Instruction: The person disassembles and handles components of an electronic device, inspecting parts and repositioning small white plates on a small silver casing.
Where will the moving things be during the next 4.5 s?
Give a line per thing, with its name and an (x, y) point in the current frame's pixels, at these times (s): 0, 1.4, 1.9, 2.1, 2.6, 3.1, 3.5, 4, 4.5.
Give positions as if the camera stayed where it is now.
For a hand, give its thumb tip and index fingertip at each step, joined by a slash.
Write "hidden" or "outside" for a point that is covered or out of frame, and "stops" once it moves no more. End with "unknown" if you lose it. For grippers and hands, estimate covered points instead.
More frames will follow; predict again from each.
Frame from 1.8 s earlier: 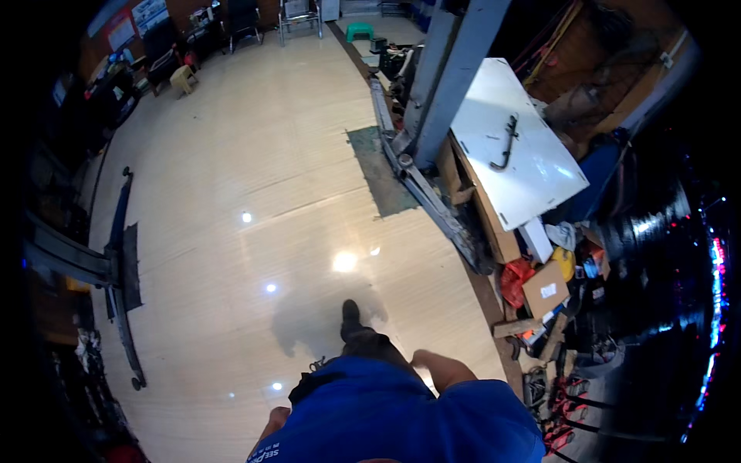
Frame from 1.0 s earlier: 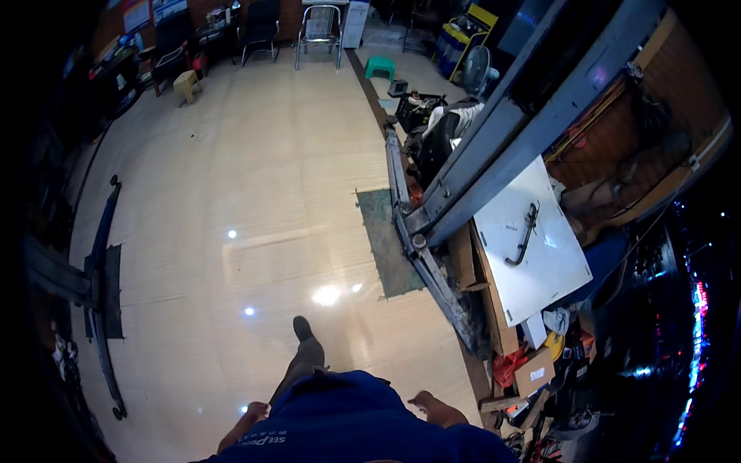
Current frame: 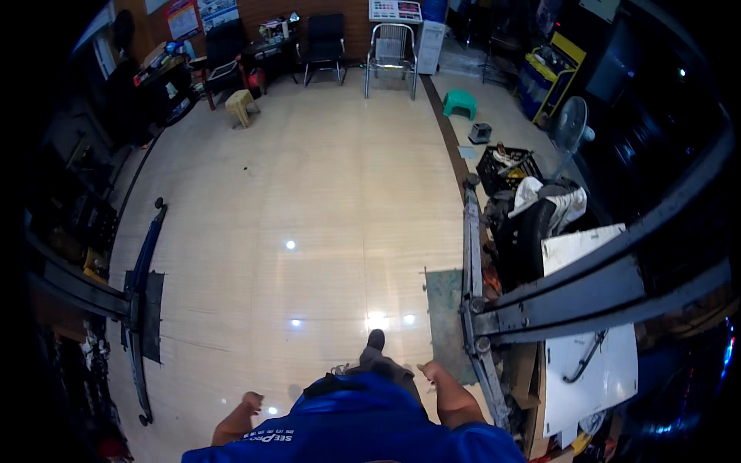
left hand: (267, 405)/(264, 401) (365, 190)/(363, 192) (351, 192)/(352, 199) (355, 171)/(353, 176) (389, 111)/(388, 113) (398, 90)/(397, 95) (411, 75)/(407, 81) (423, 66)/(420, 70) (438, 53)/(435, 56)
right hand: (415, 366)/(423, 375) (414, 214)/(425, 216) (407, 151)/(413, 160) (408, 132)/(413, 147) (421, 130)/(422, 145) (427, 107)/(431, 113) (437, 91)/(438, 94) (449, 82)/(449, 86) (452, 78)/(453, 83)

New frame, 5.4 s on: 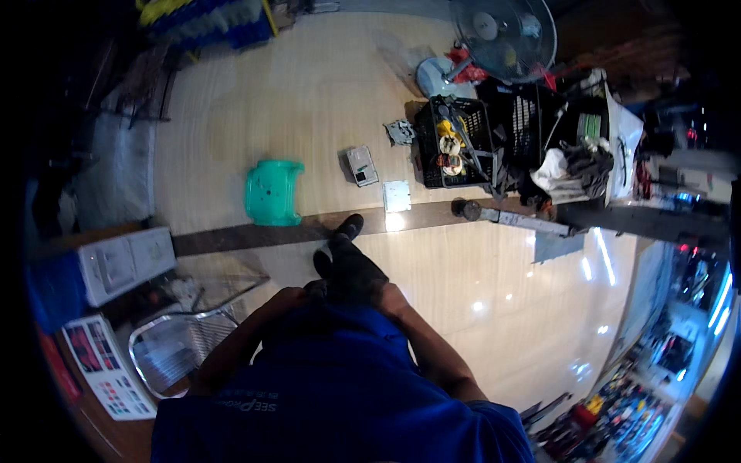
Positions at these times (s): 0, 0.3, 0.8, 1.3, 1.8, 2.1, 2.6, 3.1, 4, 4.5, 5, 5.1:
green plastic stool: (273, 192) (273, 192) (273, 192) (273, 192) (273, 192) (277, 186) (279, 192) (284, 193) (308, 147) stops
left hand: (312, 301)/(310, 303) (299, 261)/(294, 263) (313, 180)/(304, 183) (294, 157)/(282, 156) (295, 196)/(295, 194) (290, 200)/(293, 198) (282, 190)/(295, 186) (280, 192)/(290, 190) (359, 139)/(367, 134) (369, 132)/(376, 127) stops
right hand: (373, 295)/(372, 288) (364, 254)/(364, 247) (359, 205)/(368, 212) (319, 217)/(313, 238) (312, 177)/(311, 186) (322, 171)/(323, 173) (340, 166)/(341, 163) (336, 171)/(345, 162) (338, 184)/(342, 185) (363, 170)/(367, 178) (369, 175)/(371, 181) (376, 178)/(376, 183)

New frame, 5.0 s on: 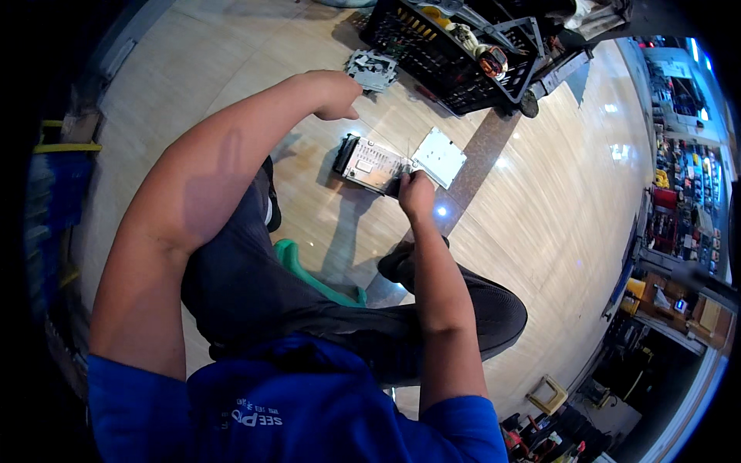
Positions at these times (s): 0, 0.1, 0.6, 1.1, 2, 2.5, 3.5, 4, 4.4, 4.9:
green-handled screwdriver: (406, 169) (423, 169) (456, 174) (439, 177) (440, 173) (437, 173) (433, 173) (432, 173) (432, 171) (425, 165)
left hand: (351, 118)/(351, 97) (352, 119)/(353, 98) (362, 136)/(363, 115) (364, 136)/(368, 113) (369, 142)/(364, 121) (369, 144)/(365, 122) (372, 144)/(368, 122) (375, 145)/(370, 124) (376, 143)/(369, 125) (368, 136)/(367, 115)
right hand: (405, 174)/(412, 178) (422, 171)/(427, 177) (458, 174)/(463, 172) (445, 174)/(447, 176) (442, 174)/(442, 175) (440, 172)/(439, 173) (442, 181)/(436, 176) (440, 176)/(438, 172) (439, 175)/(435, 170) (433, 171)/(432, 168)

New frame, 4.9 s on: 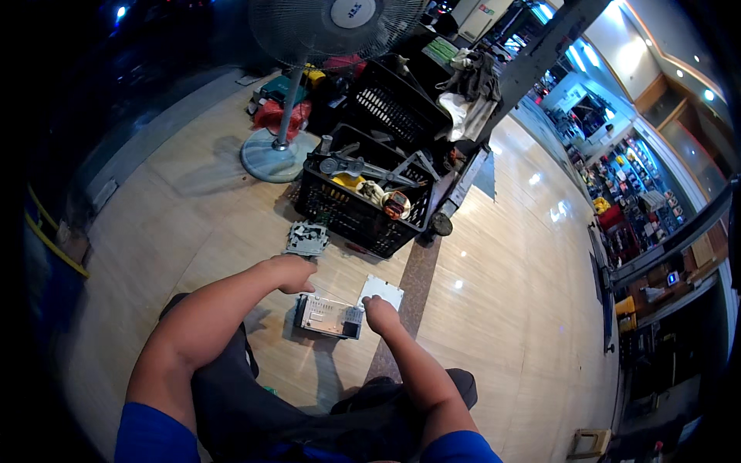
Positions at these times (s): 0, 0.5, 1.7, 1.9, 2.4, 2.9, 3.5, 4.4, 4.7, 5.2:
green-handled screwdriver: (361, 304) (360, 303) (366, 306) (371, 307) (365, 306) (375, 295) (407, 288) (391, 294) stops
left hand: (311, 291)/(307, 275) (310, 292)/(308, 276) (316, 293)/(310, 278) (320, 291)/(313, 278) (318, 295)/(308, 283) (310, 293)/(309, 277) (295, 321)/(304, 300) (279, 341)/(281, 330) (282, 341)/(283, 330) (282, 310)/(287, 304)
right hand: (370, 308)/(370, 306) (368, 307)/(367, 306) (375, 310)/(372, 305) (378, 310)/(374, 306) (376, 312)/(372, 309) (380, 301)/(381, 299) (412, 290)/(412, 287) (397, 295)/(394, 292) (394, 299)/(391, 294) (393, 300)/(391, 295)

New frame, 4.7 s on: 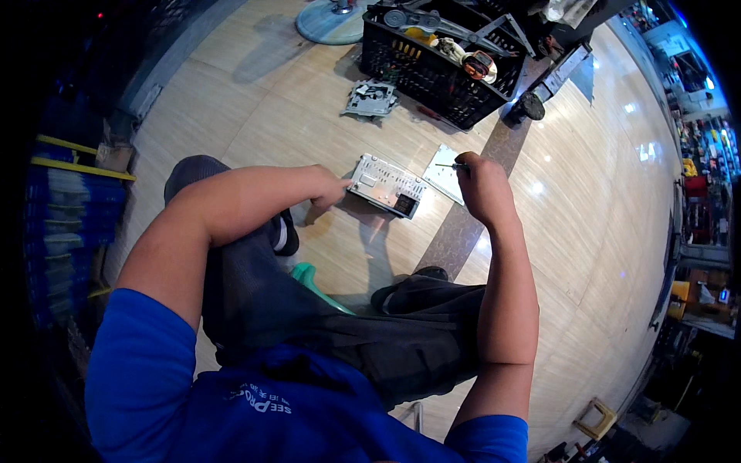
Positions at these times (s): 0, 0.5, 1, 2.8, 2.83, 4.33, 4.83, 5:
green-handled screwdriver: (456, 166) (455, 166) (466, 164) (433, 180) stops
left hand: (325, 211)/(329, 199) (328, 174)/(335, 168) (344, 190)/(376, 159) (350, 195)/(372, 164) stops
right hand: (463, 170)/(461, 163) (462, 171)/(460, 165) (475, 169)/(474, 165) (439, 183)/(437, 184) stops

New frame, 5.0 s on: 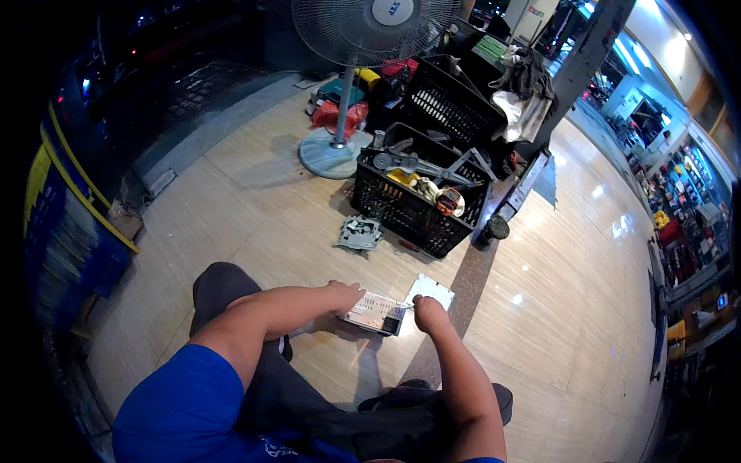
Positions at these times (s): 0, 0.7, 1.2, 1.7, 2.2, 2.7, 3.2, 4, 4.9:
left hand: (342, 316)/(362, 292) (342, 316)/(362, 291) (343, 316)/(362, 291) (339, 319)/(367, 301) (339, 319)/(366, 299) (343, 316)/(366, 299) (343, 315)/(364, 303) (351, 313)/(364, 299) (350, 319)/(371, 304)

